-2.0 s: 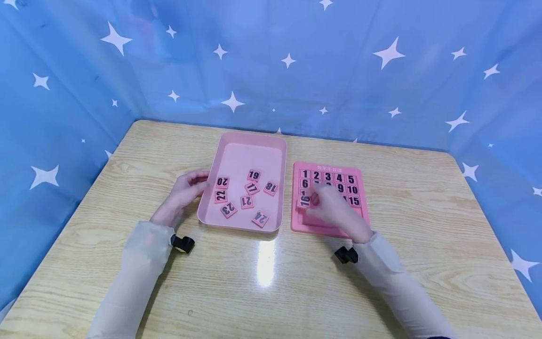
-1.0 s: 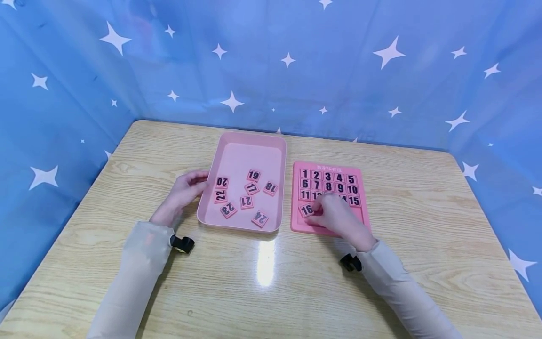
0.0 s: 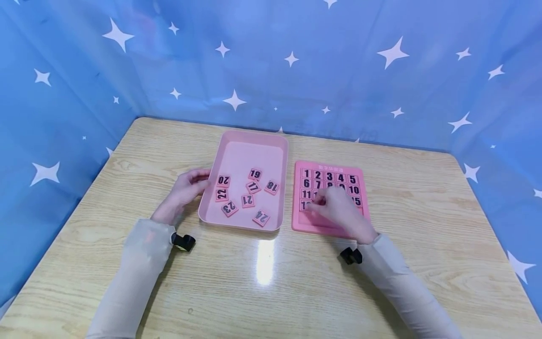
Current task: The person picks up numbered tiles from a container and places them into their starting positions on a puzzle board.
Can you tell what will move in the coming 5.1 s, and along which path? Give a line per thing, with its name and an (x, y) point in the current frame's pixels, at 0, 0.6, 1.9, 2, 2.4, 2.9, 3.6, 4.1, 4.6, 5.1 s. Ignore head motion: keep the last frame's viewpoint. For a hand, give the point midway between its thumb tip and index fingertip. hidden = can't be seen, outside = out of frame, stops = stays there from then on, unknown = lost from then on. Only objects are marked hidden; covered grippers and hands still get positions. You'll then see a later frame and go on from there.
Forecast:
pink number 17 tile: (252, 186) (252, 186) (256, 180) (262, 180) (303, 200) (321, 215) (322, 213) (320, 208) (318, 207) hidden
right hand: (314, 207) (264, 182) (268, 183) (273, 182) (313, 201) (332, 216) (331, 219) (328, 213) (327, 207) (282, 183)

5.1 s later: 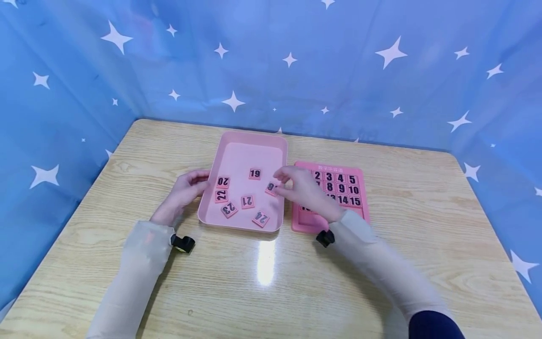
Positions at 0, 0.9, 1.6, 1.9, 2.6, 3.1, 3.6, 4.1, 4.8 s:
pink number 18 tile: (273, 188) (268, 189) (267, 188) (285, 185) (339, 210) (340, 215) (341, 214) (337, 214) (337, 215)
right hand: (281, 184) (270, 190) (269, 191) (288, 187) (342, 211) (344, 217) (348, 221) (350, 224) (342, 217)

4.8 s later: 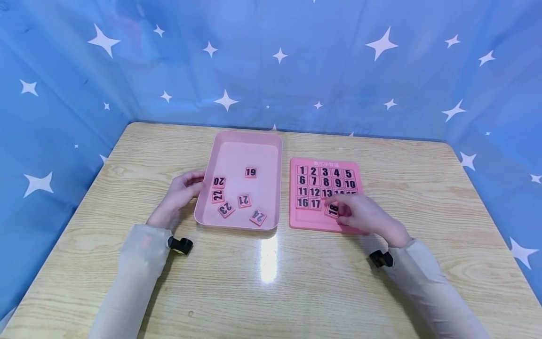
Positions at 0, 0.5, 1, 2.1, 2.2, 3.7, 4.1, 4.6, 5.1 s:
pink number 19 tile: (251, 172) (251, 172) (251, 172) (251, 172) (251, 172) (305, 178) (341, 200) (341, 209) (340, 206)
right hand: (338, 213) (338, 209) (339, 209) (267, 168) (260, 166) (312, 180) (350, 201) (350, 211) (351, 208)

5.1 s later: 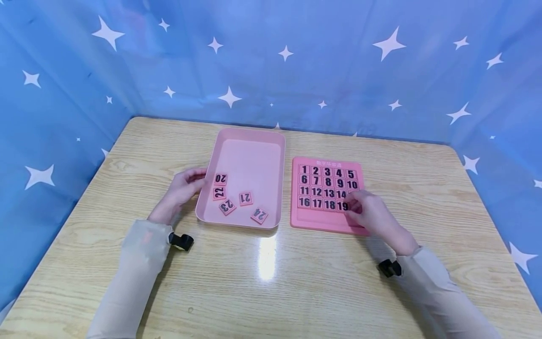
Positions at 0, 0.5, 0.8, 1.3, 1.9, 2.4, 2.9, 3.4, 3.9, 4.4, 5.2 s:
pink number 20 tile: (221, 178) (221, 178) (221, 178) (220, 178) (221, 178) (235, 170) (286, 171) (343, 196) (364, 210) (364, 214) (361, 214)
right hand: (353, 209) (307, 168) (248, 161) (229, 174) (229, 181) (243, 172) (294, 174) (351, 202) (370, 214) (372, 222) (369, 219)

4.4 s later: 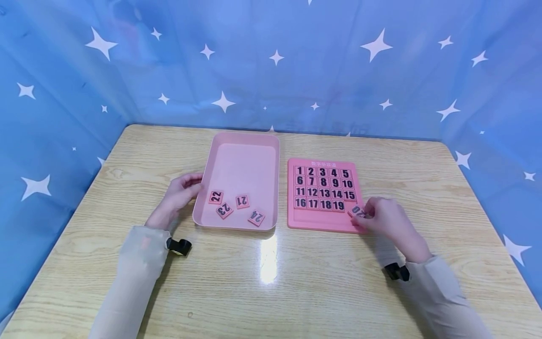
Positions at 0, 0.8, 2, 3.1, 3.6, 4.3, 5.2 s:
pink number 21 tile: (242, 201) (242, 201) (242, 201) (242, 201) (242, 201) (243, 194) (311, 212)
right hand: (367, 220) (364, 217) (361, 210) (292, 186) (250, 199) (250, 198) (317, 215)

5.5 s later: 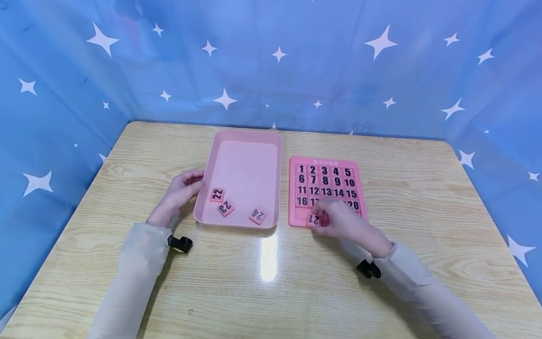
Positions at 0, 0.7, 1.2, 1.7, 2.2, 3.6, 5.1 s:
pink number 21 tile: (314, 220) (315, 217) (315, 219) (311, 217) (304, 213) (301, 215) hidden
right hand: (319, 223) (320, 223) (322, 226) (321, 226) (316, 220) (227, 180) (233, 190)

